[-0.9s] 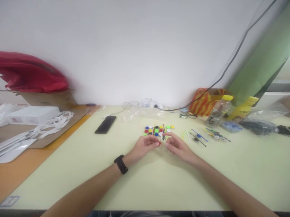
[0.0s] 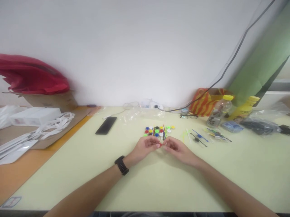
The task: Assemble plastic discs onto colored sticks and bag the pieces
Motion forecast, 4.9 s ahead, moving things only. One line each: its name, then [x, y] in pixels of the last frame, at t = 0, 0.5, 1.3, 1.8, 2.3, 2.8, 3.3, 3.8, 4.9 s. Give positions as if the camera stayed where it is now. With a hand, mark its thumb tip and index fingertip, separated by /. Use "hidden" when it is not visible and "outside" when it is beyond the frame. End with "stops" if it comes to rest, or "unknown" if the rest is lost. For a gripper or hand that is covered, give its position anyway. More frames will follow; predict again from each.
right hand: [164, 147]/[165, 148] [167, 142]/[165, 141] [162, 148]/[163, 149] [167, 140]/[166, 146] [164, 147]/[165, 148] [169, 147]/[175, 158] [163, 147]/[163, 148] [167, 138]/[164, 134] [163, 147]/[163, 150]

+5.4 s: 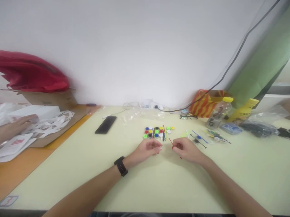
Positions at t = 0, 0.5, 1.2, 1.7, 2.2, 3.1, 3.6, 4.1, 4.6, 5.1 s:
red stick with red disc: [174, 148] [194, 150] hidden hidden hidden hidden hidden hidden hidden hidden
right hand: [175, 149]/[180, 152] [190, 145]/[194, 146] [177, 142]/[180, 144] [179, 142]/[178, 136] [181, 138]/[181, 141] [183, 140]/[184, 142] [186, 135]/[184, 136] [183, 135]/[180, 133] stops

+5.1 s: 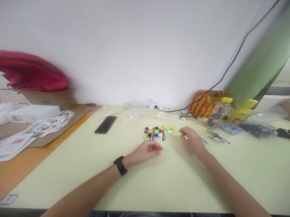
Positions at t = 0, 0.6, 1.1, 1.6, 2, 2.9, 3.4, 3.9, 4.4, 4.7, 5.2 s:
right hand: [183, 135]/[180, 134] [182, 132]/[178, 132] [179, 133]/[175, 133] [179, 137]/[177, 138] [179, 136]/[177, 137] [180, 138]/[179, 139] [183, 129]/[180, 129] [185, 129]/[186, 123] [174, 140]/[171, 138] [176, 144]/[176, 148] [180, 146]/[179, 148]

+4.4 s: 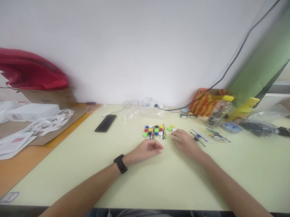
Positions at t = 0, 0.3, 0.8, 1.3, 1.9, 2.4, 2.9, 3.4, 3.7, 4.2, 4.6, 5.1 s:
green plastic disc: [169, 128] [169, 128] [169, 128] [169, 128] [169, 128] [169, 128] [169, 128] [173, 134] [169, 147] [160, 153] stops
green plastic stick: hidden hidden hidden hidden [176, 138] [175, 134] [174, 130] [176, 135] [173, 146] [164, 151] [157, 152] [161, 153]
left hand: [164, 153]/[163, 151] [163, 152]/[163, 151] [164, 153]/[163, 151] [164, 153]/[164, 152] [164, 153]/[163, 153] [164, 153]/[163, 152] [164, 153]/[163, 152] [164, 153]/[163, 152] [164, 156]/[165, 148] [163, 157]/[163, 153] [162, 157]/[161, 154] [162, 159]/[161, 159]
right hand: [174, 139]/[171, 137] [176, 143]/[176, 146] [180, 145]/[179, 147] [179, 137]/[173, 135] [173, 136]/[170, 135] [177, 132]/[174, 129] [177, 134]/[175, 132] [181, 136]/[180, 138] [179, 145]/[178, 148] [170, 148]/[166, 147] [163, 152]/[162, 151] [164, 154]/[162, 151]

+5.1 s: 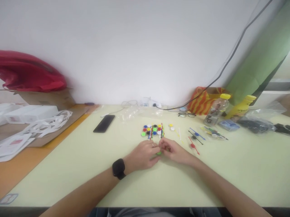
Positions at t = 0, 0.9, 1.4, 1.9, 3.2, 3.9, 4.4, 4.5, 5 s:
left hand: [160, 157]/[159, 158] [154, 143]/[156, 141] [153, 141]/[155, 142] stops
right hand: [162, 152]/[160, 150] [169, 137]/[166, 142] [172, 134]/[172, 136] [179, 127]/[179, 124] [182, 130]/[182, 128] [183, 134]/[181, 134] [184, 134]/[181, 135] [184, 134]/[181, 135] [182, 130]/[181, 131]

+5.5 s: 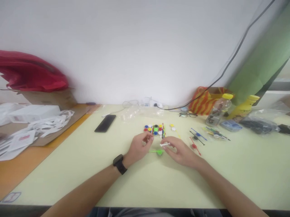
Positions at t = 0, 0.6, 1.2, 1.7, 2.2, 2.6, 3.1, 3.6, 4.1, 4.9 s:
green plastic disc: [160, 152] [159, 152] hidden hidden hidden hidden [187, 134] stops
green plastic stick: [156, 151] [155, 152] hidden hidden hidden hidden [189, 137] stops
white plastic stick: [165, 144] [162, 152] [178, 131] [180, 127] [177, 128] [175, 136] [165, 148] [160, 143] [155, 148] [159, 148]
white plastic disc: [174, 129] [174, 129] [174, 129] [174, 129] [174, 129] [171, 137] [158, 152] [157, 146] stops
left hand: [153, 139]/[153, 140] [153, 139]/[154, 141] [153, 140]/[154, 142] [154, 142]/[155, 143] [154, 143]/[155, 144] [156, 144]/[157, 144] [161, 156]/[160, 152] [161, 151]/[160, 148] [161, 151]/[162, 147] [160, 150]/[159, 149]
right hand: [165, 148]/[161, 145] [165, 154]/[159, 152] [180, 134]/[178, 133] [185, 129]/[184, 132] [182, 130]/[180, 132] [181, 137]/[178, 138] [168, 149]/[166, 152] [166, 143]/[166, 146] [162, 148]/[160, 151] [163, 149]/[162, 152]

